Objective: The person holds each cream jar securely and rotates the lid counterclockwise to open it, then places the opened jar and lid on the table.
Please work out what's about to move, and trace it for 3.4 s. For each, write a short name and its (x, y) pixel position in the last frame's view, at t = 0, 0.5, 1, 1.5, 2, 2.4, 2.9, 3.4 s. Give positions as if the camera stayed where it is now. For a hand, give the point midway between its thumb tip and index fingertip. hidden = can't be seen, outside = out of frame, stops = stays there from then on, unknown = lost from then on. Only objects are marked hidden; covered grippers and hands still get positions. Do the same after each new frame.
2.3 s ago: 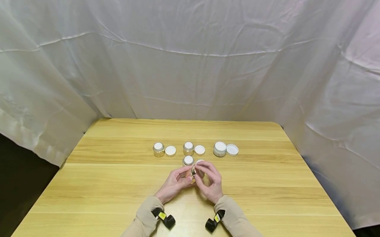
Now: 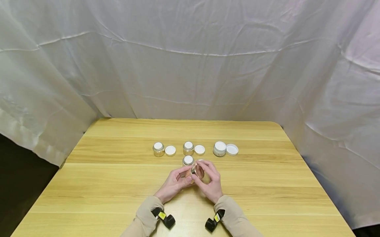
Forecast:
small glass cream jar with white inner seal: (189, 174) (193, 174) (187, 173) (163, 162) (152, 158) (154, 160) (155, 161) (156, 162)
round silver jar lid with white lining: (198, 171) (201, 170) (199, 169) (185, 179) (170, 173) (169, 165) stops
left hand: (196, 172) (195, 172) (191, 175) (166, 163) (155, 158) (157, 158) (159, 160) (160, 161)
right hand: (195, 169) (203, 166) (197, 168) (185, 180) (170, 170) (170, 163) (171, 162) (170, 167)

